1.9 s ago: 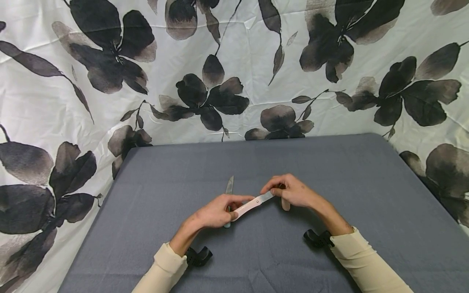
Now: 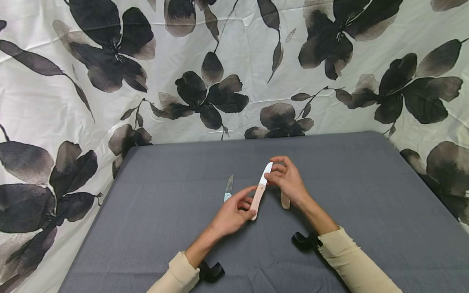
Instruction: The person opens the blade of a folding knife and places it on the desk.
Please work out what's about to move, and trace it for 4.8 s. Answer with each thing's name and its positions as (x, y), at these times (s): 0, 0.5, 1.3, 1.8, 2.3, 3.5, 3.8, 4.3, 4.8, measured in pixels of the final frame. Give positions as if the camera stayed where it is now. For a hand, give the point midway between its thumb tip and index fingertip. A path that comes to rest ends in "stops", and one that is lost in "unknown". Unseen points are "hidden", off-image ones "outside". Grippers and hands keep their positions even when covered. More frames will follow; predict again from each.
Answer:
pink folding knife: (285, 197) (285, 197) (285, 197) (285, 197) (285, 197) (285, 197) (285, 197) (285, 197) (283, 186)
left hand: (262, 200) (265, 206) (264, 209) (264, 211) (263, 211) (267, 204) (272, 201) (281, 203) (283, 203)
right hand: (273, 168) (272, 169) (267, 172) (266, 177) (265, 179) (271, 170) (278, 169) (289, 173) (290, 179)

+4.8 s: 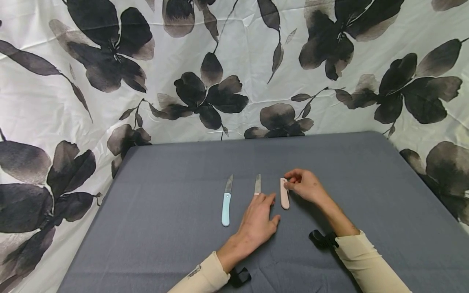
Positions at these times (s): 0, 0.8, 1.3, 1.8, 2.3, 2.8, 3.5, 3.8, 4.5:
pink folding knife: (284, 194) (285, 191) (285, 194) (285, 200) (285, 187) (287, 178) (284, 190) (283, 190) (282, 183)
left hand: (283, 206) (286, 207) (289, 207) (288, 204) (288, 195) (287, 189) (284, 189) stops

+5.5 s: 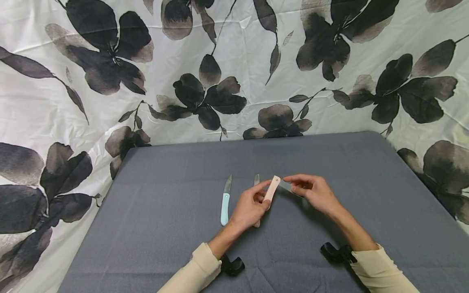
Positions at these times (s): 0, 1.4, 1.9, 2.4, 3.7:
pink folding knife: (273, 186) (276, 196) (278, 201) (281, 201) (285, 199)
left hand: (277, 191) (277, 200) (276, 205) (277, 207) (292, 214)
right hand: (293, 184) (295, 189) (295, 192) (296, 187) (295, 175)

